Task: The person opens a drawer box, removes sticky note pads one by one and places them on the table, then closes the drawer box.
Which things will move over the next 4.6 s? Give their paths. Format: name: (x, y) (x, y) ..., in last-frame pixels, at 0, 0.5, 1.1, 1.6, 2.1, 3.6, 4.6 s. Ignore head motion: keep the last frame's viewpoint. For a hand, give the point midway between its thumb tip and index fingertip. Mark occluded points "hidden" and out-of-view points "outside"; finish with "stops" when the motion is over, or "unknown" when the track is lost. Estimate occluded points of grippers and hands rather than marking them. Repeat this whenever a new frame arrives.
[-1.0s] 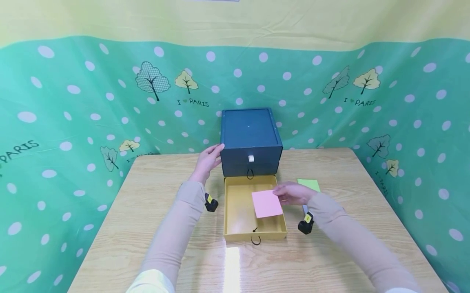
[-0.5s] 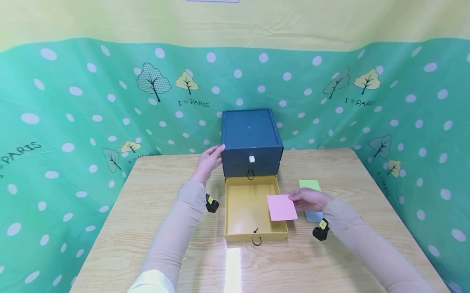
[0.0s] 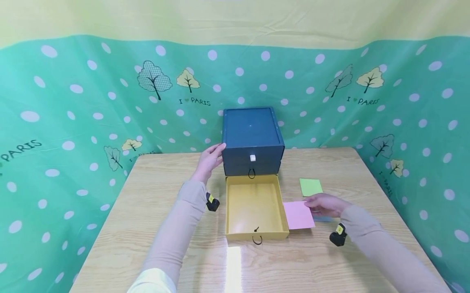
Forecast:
pink sticky note pad: (299, 215) (310, 225) (320, 231) (327, 239) stops
right hand: (301, 207) (311, 217) (322, 224) (331, 230) (335, 232) (332, 220) (304, 197)

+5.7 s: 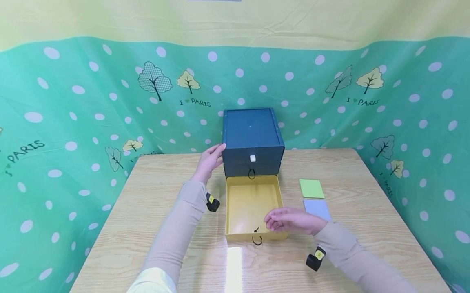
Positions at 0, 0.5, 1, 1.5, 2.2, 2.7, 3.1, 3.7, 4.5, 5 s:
yellow drawer with black loop handle: (255, 208) (255, 208) (255, 208) (255, 208) (254, 207) (253, 205) (254, 205) (253, 202) (253, 199) (253, 197)
right hand: (267, 223) (263, 248) (256, 255) (250, 247) (249, 248) (247, 243) (247, 240) (247, 234) (246, 229) (246, 225)

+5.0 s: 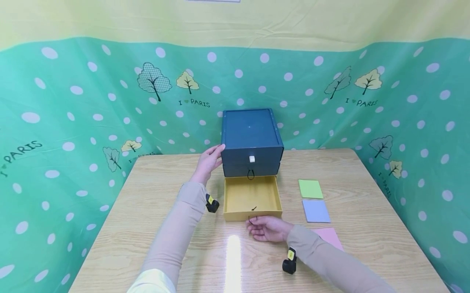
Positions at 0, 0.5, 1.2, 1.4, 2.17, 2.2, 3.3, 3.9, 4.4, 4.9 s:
yellow drawer with black loop handle: (253, 198) (253, 196) (253, 195) (253, 195) (252, 192) (252, 192) (252, 188) (252, 186) stops
right hand: (245, 225) (245, 223) (247, 219) (247, 218) (246, 211) (246, 211) (246, 201) (245, 195) (245, 192) (245, 191)

